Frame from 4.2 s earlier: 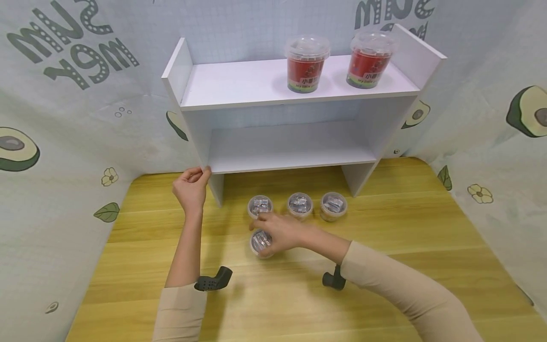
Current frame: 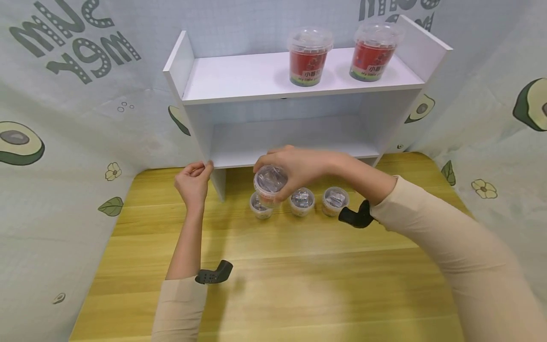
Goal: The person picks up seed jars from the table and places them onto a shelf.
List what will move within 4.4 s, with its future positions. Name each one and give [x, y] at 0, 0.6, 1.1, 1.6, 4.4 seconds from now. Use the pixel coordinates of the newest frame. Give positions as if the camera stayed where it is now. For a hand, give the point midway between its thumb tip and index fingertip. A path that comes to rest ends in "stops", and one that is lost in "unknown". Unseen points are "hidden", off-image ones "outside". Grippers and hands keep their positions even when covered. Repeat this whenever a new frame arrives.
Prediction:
clear seed jar with red label: [271, 184] [270, 173] [263, 156] [258, 144] [223, 70]
right hand: [274, 189] [273, 176] [266, 159] [260, 143] unknown

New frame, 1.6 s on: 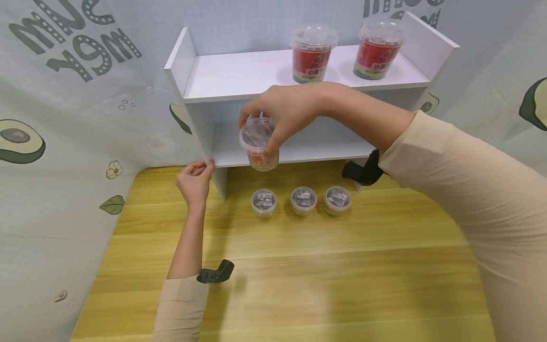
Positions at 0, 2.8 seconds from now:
clear seed jar with red label: [260, 143] [224, 67]

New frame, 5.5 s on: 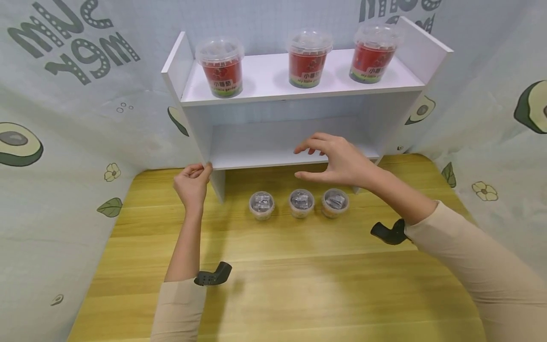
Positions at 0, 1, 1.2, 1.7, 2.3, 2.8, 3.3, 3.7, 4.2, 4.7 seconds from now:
clear seed jar with yellow label: [335, 202] [335, 202] [335, 202] [335, 202] [334, 202] [334, 202] [336, 197] [337, 184] [346, 167] [352, 149]
right hand: [307, 165] [336, 190] [338, 192] [338, 196] [339, 201] [337, 202] [341, 196] [343, 185] [350, 167] [355, 148]

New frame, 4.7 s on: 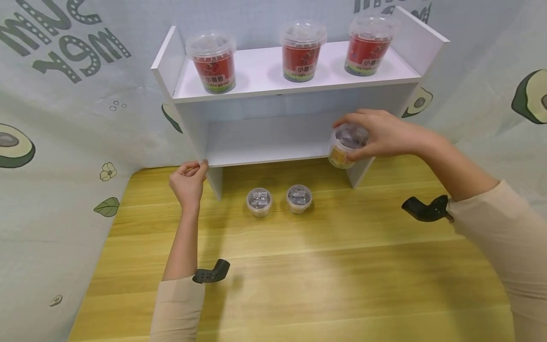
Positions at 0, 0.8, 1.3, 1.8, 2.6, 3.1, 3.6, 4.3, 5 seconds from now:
clear seed jar with yellow label: [348, 144] [351, 129] stops
right hand: [352, 143] [353, 124] [353, 121] [354, 121] [354, 122] [354, 115] [352, 110] [352, 130] [339, 173]

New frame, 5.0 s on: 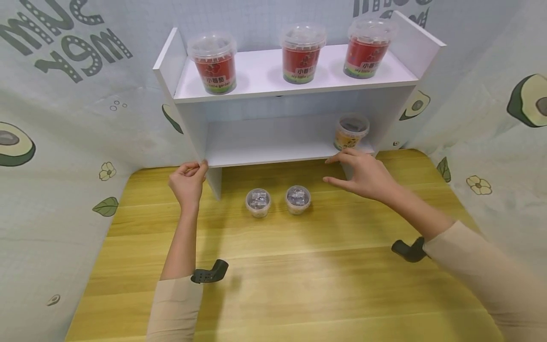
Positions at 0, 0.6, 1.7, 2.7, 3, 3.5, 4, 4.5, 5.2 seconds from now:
right hand: [337, 174] [336, 187] [322, 193] [305, 196] [303, 198] [303, 200] [303, 202] [302, 200] [309, 197]

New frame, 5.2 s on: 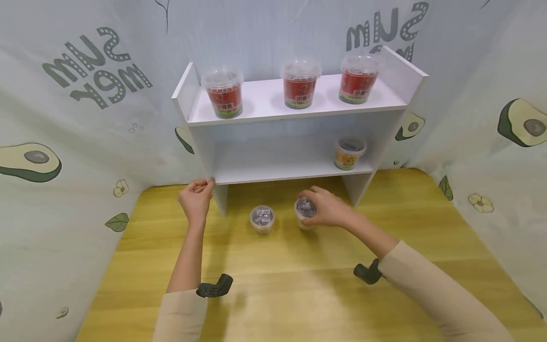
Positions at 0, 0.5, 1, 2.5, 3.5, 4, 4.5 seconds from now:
clear seed jar with yellow label: [305, 212] [308, 208] [311, 205] [307, 169] [299, 155] stops
right hand: [310, 211] [313, 210] [316, 206] [310, 164] [302, 152] stops

